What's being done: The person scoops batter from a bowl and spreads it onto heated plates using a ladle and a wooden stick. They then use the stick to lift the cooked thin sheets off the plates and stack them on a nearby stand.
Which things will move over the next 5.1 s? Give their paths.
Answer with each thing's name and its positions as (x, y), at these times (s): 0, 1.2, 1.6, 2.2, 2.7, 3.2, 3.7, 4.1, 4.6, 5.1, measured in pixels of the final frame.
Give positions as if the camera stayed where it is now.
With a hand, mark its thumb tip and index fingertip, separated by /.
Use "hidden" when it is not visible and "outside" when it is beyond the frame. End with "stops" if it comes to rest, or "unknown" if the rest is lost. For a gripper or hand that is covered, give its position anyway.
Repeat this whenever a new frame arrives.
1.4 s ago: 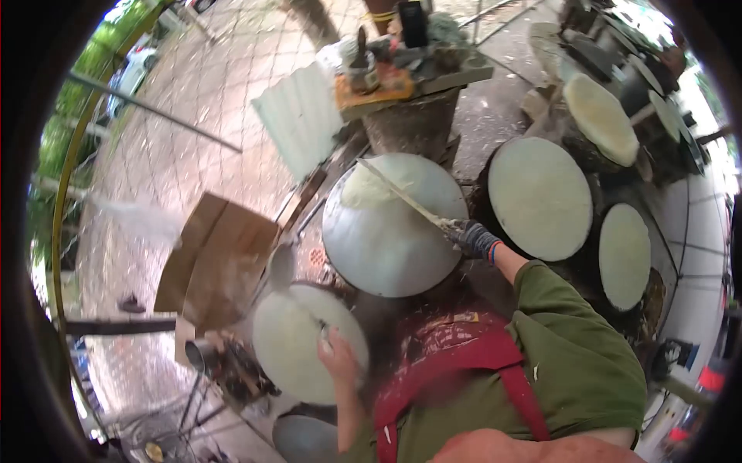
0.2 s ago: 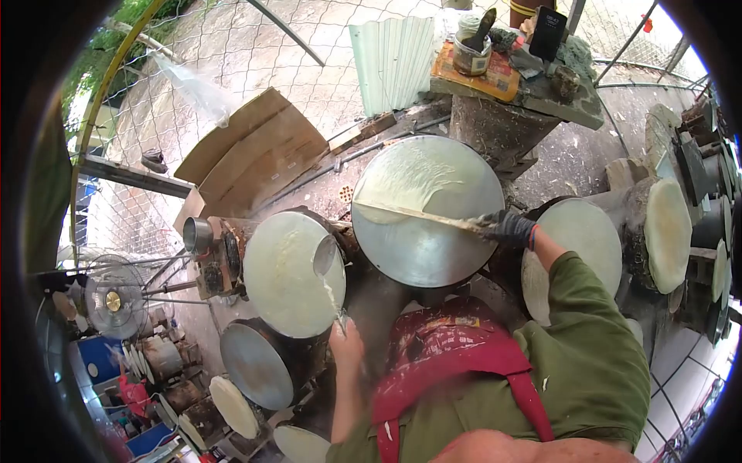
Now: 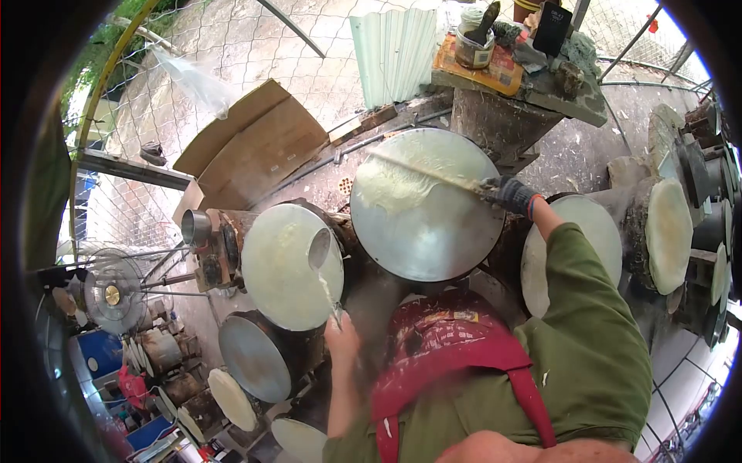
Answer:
metal ladle: (327, 287) (392, 298) (283, 298) (299, 326) (343, 337) (353, 329) (383, 319) (386, 287) (414, 241) (381, 267)
flat wooden stick: (446, 181) (479, 259) (382, 270) (454, 267) (480, 229) (488, 185) (485, 265) (507, 251) (452, 287) (487, 286)
left hand: (345, 317)/(349, 321) (384, 330)/(375, 329) (296, 328)/(300, 326) (314, 351)/(320, 353) (360, 360)/(365, 361) (369, 355)/(373, 358) (393, 346)/(397, 350) (395, 310)/(398, 316) (418, 248)/(418, 258) (365, 279)/(370, 284)
right hand: (482, 205)/(477, 197) (498, 284)/(489, 270) (385, 273)/(388, 266) (450, 285)/(455, 285) (485, 267)/(489, 259) (494, 193)/(497, 188) (496, 283)/(490, 282) (511, 262)/(504, 265) (456, 304)/(452, 304) (476, 293)/(468, 299)

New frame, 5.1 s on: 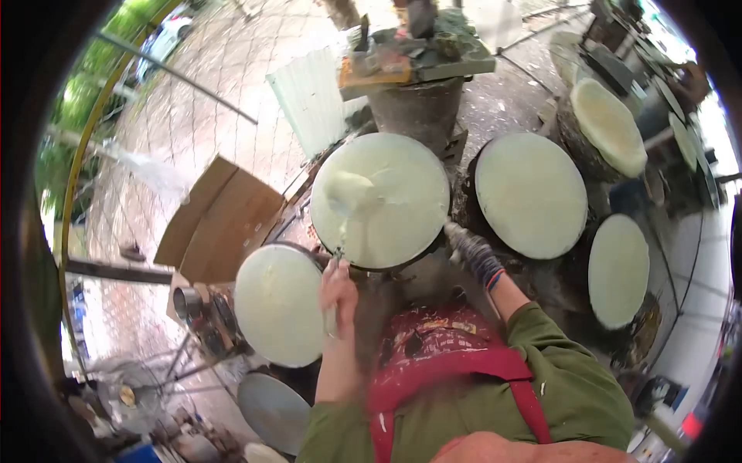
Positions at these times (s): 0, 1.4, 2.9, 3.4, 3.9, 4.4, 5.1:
metal ladle: (342, 237) (258, 454) outside outside outside (327, 461) outside
flat wooden stick: (450, 229) (283, 414) (267, 417) (253, 408) (269, 420) (290, 427) (323, 429)
left hand: (334, 256)/(338, 254) (270, 454)/(273, 457) outside outside outside outside outside
right hand: (443, 239)/(440, 251) (294, 416)/(294, 408) (264, 410)/(269, 405) (256, 400)/(258, 396) (264, 406)/(268, 404) (302, 431)/(307, 428) (340, 432)/(337, 428)

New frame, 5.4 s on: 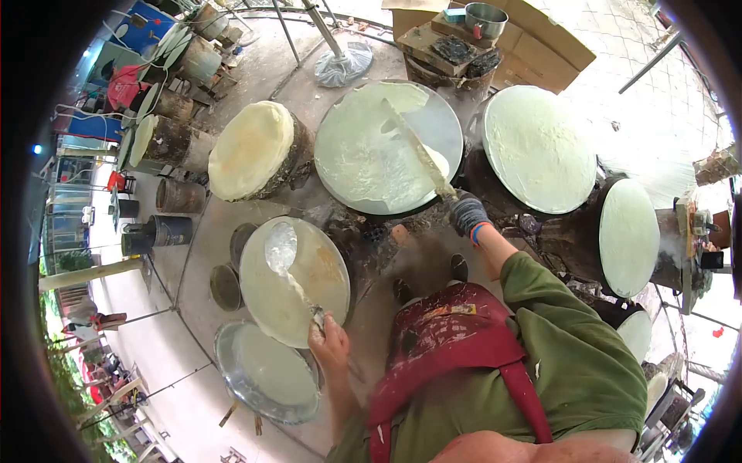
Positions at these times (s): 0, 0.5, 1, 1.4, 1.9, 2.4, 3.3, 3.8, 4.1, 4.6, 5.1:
metal ladle: (301, 294) (336, 288) (335, 303) (336, 261) (343, 263) (363, 165) (333, 240) (256, 414) (264, 442) (292, 460) (271, 431)
flat wooden stick: (434, 171) (447, 185) (436, 108) (468, 171) (456, 161) (474, 173) (430, 208) (396, 298) (287, 360) (234, 329) (133, 222)
thin round cooked sheet: (294, 281) (294, 281) (294, 281) (294, 281) (294, 281) (294, 281) (294, 281) (294, 281) (294, 281) (290, 283) (203, 221)
left hand: (329, 318)/(333, 314) (366, 310)/(369, 307) (363, 322)/(365, 321) (363, 289)/(370, 289) (371, 285)/(378, 285) (371, 172)/(378, 177) (335, 277)/(350, 270) (262, 424)/(267, 417) (271, 452)/(274, 446) outside/(300, 462) (278, 440)/(279, 433)
right hand: (446, 200)/(446, 198) (466, 196)/(467, 189) (421, 117)/(428, 112) (486, 187)/(481, 188) (480, 176)/(475, 176) (499, 189)/(494, 186) (468, 219)/(467, 210) (440, 322)/(439, 305) (325, 368)/(314, 346) (255, 330)/(250, 320) (145, 231)/(141, 219)

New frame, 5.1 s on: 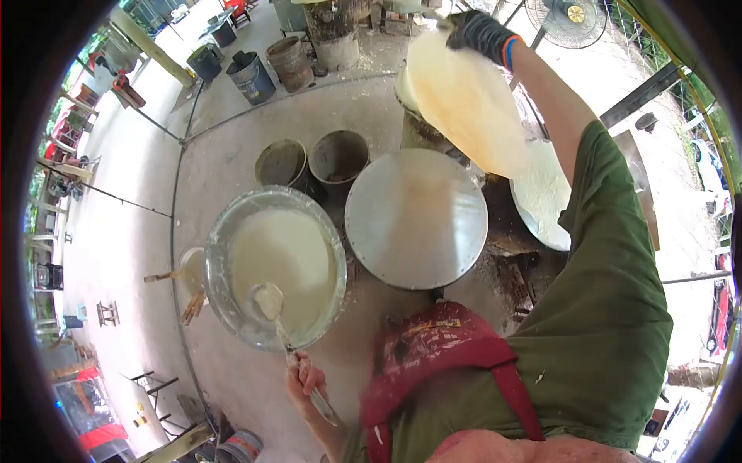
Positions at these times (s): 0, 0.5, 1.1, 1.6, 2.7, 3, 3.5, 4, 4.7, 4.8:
metal ladle: (288, 345) (329, 305) (289, 314) (298, 290) (216, 349) (295, 304) (568, 258) (583, 245) (558, 216) (532, 215)
flat wooden stick: (446, 25) (497, 98) (497, 118) (410, 313) (397, 368) (465, 353) (567, 316) (574, 283) (561, 271) (568, 276)
thin round cooked sheet: (464, 102) (447, 77) (453, 97) stops
left hand: (290, 362)/(300, 354) (332, 329)/(346, 318) (296, 329)/(305, 330) (298, 299)/(292, 304) (208, 347)/(219, 353) (284, 312)/(298, 324) (561, 260)/(563, 271) (583, 243)/(586, 251) (545, 216)/(559, 229) (525, 214)/(534, 229)
right hand: (450, 43)/(447, 33) (491, 80)/(495, 80) (492, 144)/(492, 142) (419, 359)/(425, 351) (409, 412)/(417, 394) (451, 392)/(461, 379) (553, 338)/(557, 330) (571, 303)/(573, 299) (560, 299)/(562, 292) (560, 296)/(561, 289)

